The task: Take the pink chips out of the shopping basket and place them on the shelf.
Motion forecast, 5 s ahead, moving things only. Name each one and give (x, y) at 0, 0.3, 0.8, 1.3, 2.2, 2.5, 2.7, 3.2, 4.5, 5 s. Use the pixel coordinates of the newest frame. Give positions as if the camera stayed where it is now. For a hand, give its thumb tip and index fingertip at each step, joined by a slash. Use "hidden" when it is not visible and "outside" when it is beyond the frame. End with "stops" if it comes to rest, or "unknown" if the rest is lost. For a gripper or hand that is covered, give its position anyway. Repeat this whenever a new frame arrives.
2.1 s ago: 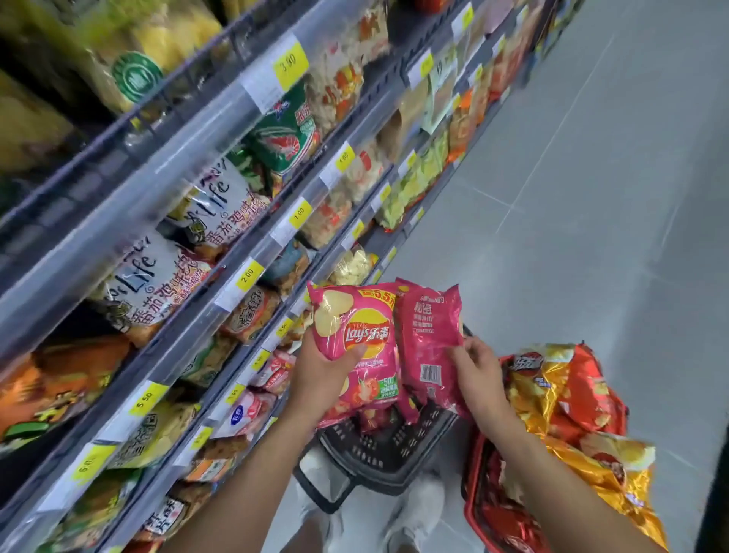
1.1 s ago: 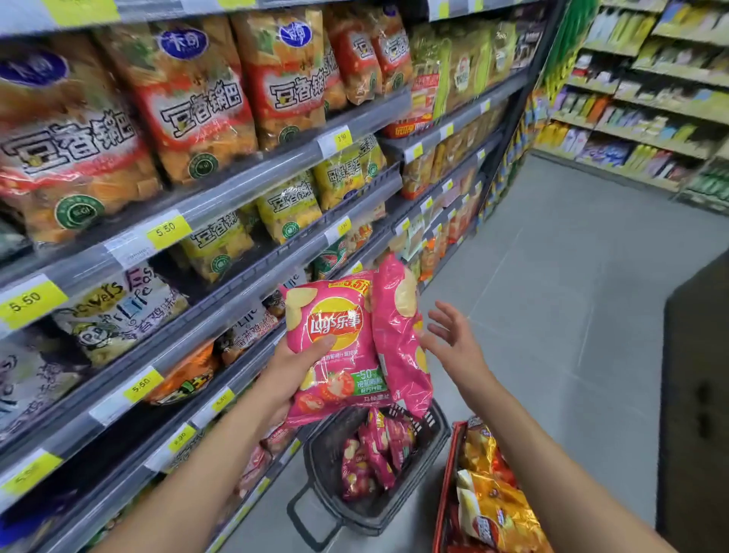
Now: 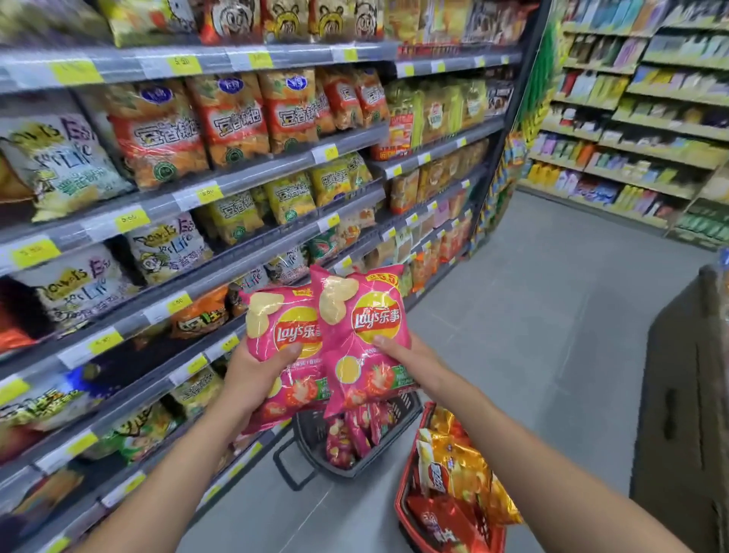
pink Lay's chip bag: (287, 351) (224, 397) outside hidden hidden hidden hidden hidden hidden hidden
pink Lay's chip bag: (364, 336) (324, 354) outside hidden hidden hidden hidden hidden hidden hidden
left hand: (303, 343)/(289, 329) (236, 394)/(206, 369) outside unknown
right hand: (371, 338)/(374, 331) (325, 362)/(337, 339) outside unknown

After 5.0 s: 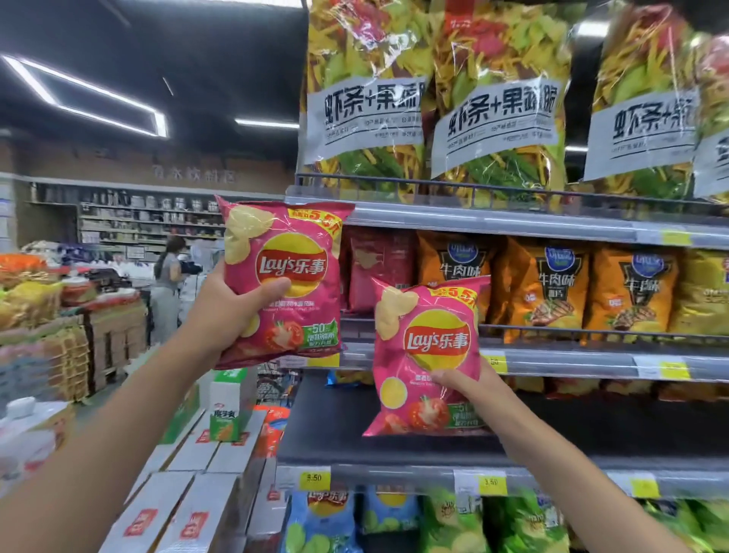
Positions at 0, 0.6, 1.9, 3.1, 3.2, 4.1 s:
pink Lay's chip bag: (282, 280) (230, 278) (186, 299) (256, 297) (268, 297) (384, 266)
pink Lay's chip bag: (428, 357) (390, 296) (367, 274) (379, 275) (376, 276) hidden
left hand: (293, 282)/(268, 261) (240, 278)/(219, 259) (201, 295)/(190, 282) (267, 300)/(256, 285) (284, 293)/(268, 283) (370, 275)/(366, 248)
right hand: (426, 370)/(427, 351) (390, 288)/(400, 298) (360, 286)/(384, 279) (402, 284)/(420, 270) (397, 276)/(408, 268) (402, 285)/(415, 258)

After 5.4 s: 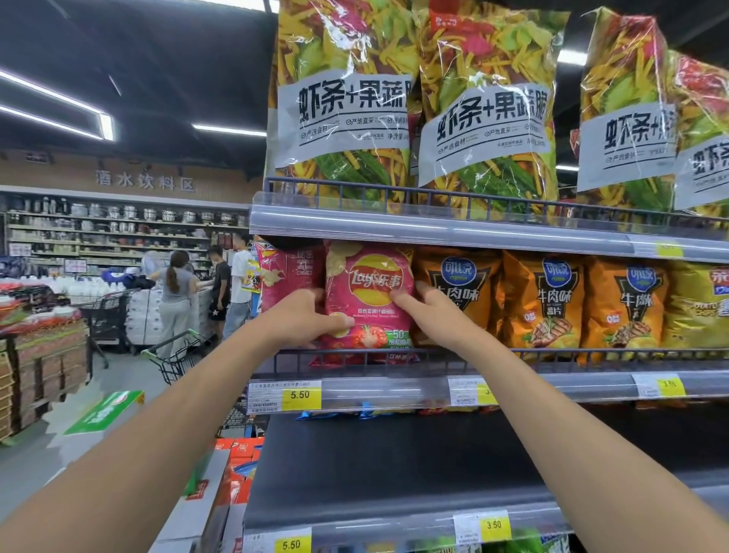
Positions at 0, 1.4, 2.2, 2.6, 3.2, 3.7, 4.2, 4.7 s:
pink Lay's chip bag: (369, 299) (373, 298) (438, 319) hidden hidden hidden hidden hidden
left hand: (356, 320)/(342, 314) (348, 330)/(318, 298) outside outside outside outside outside outside
right hand: (388, 291)/(395, 288) (413, 335)/(439, 298) outside unknown

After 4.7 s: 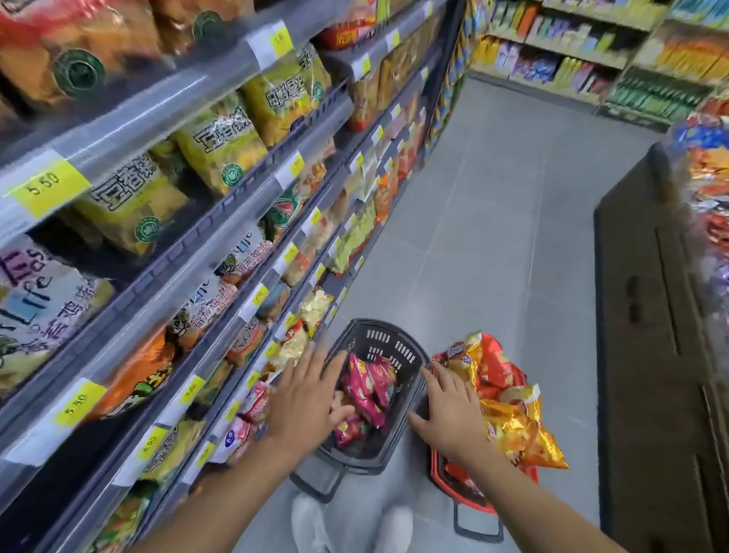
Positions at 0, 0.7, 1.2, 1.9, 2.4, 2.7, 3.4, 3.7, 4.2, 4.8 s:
pink Lay's chip bag: (362, 390) (362, 390) (357, 381) (370, 385) (379, 360) (368, 357) (367, 356) (353, 362) (355, 372) (327, 398)
left hand: (356, 411)/(338, 356) (354, 376)/(337, 351) (331, 376)/(323, 354) (345, 358)/(328, 351) (371, 350)/(367, 345) (366, 348)/(362, 346) (360, 330)/(365, 337) (368, 343)/(357, 344) (355, 361)/(352, 363) (335, 384)/(322, 380)
right hand: (405, 405)/(424, 363) (389, 390)/(394, 373) (351, 388)/(361, 385) (382, 350)/(378, 360) (397, 315)/(385, 328) (384, 342)/(379, 351) (385, 334)/(376, 342) (389, 329)/(370, 340) (375, 349)/(370, 352) (371, 379)/(370, 385)

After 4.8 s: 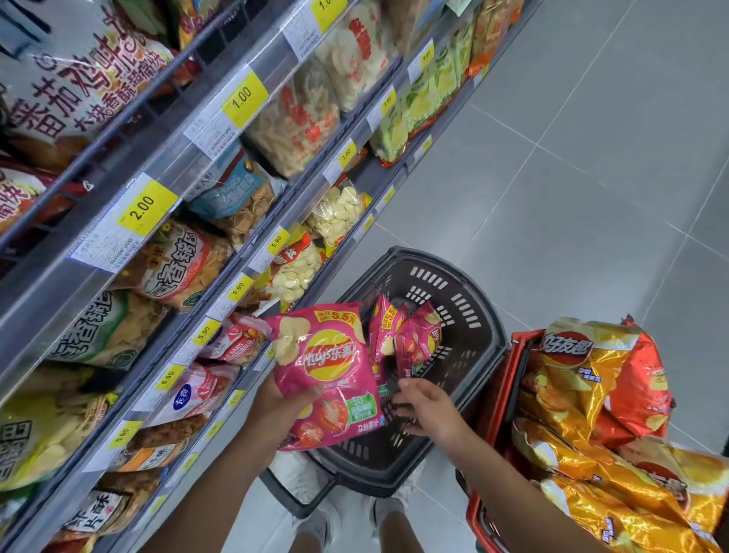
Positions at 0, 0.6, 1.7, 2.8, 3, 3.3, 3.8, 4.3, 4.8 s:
pink Lay's chip bag: (326, 374) (288, 350) (296, 346) (342, 367) (297, 391) outside hidden hidden hidden
pink Lay's chip bag: (385, 328) (385, 328) (385, 323) (467, 352) (476, 353) hidden hidden hidden hidden
left hand: (331, 386)/(313, 366) (293, 363)/(266, 337) (296, 362)/(281, 339) (373, 378)/(326, 321) (309, 430)/(273, 340) unknown
right hand: (400, 382)/(395, 389) (387, 370)/(382, 361) (377, 340)/(400, 335) (545, 306)/(491, 330) (542, 370)/(546, 272) unknown

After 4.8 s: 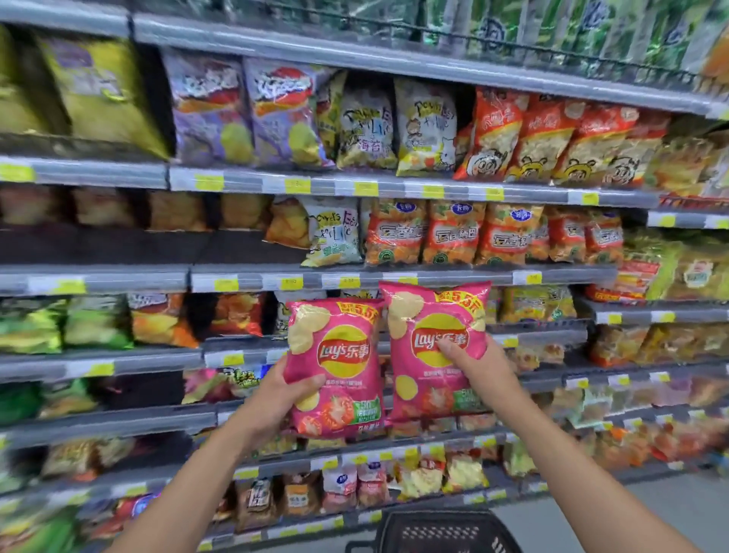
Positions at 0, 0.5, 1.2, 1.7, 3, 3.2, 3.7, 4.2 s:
pink Lay's chip bag: (334, 367) outside hidden hidden hidden outside outside outside
pink Lay's chip bag: (437, 350) (133, 354) outside hidden outside outside outside outside
left hand: (334, 379)/(321, 354) outside unknown
right hand: (436, 340)/(440, 329) (122, 345)/(142, 332) outside unknown

